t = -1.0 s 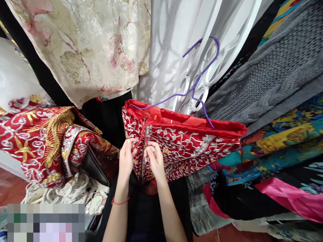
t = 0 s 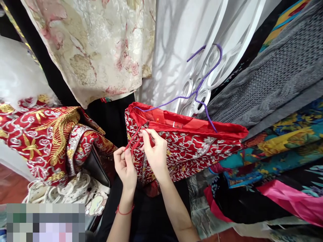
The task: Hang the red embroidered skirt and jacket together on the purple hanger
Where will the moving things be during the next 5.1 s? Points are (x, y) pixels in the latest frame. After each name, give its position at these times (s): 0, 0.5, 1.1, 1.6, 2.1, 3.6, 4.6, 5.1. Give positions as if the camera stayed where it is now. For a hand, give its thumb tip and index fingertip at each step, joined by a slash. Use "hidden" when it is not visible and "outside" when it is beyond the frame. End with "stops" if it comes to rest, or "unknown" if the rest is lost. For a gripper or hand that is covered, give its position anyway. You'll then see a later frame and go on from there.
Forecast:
left hand: (129, 151)/(128, 152) (132, 148)/(132, 149) (128, 114)/(116, 101) (145, 123)/(145, 123) (149, 121)/(148, 122) (157, 137)/(155, 134) (131, 115)/(131, 118) (129, 114)/(134, 116)
right hand: (143, 131)/(139, 134) (156, 138)/(149, 143) (147, 141)/(145, 144) (156, 115)/(154, 119) (156, 111)/(152, 116) (153, 130)/(147, 128) (172, 125)/(170, 126) (162, 126)/(161, 116)

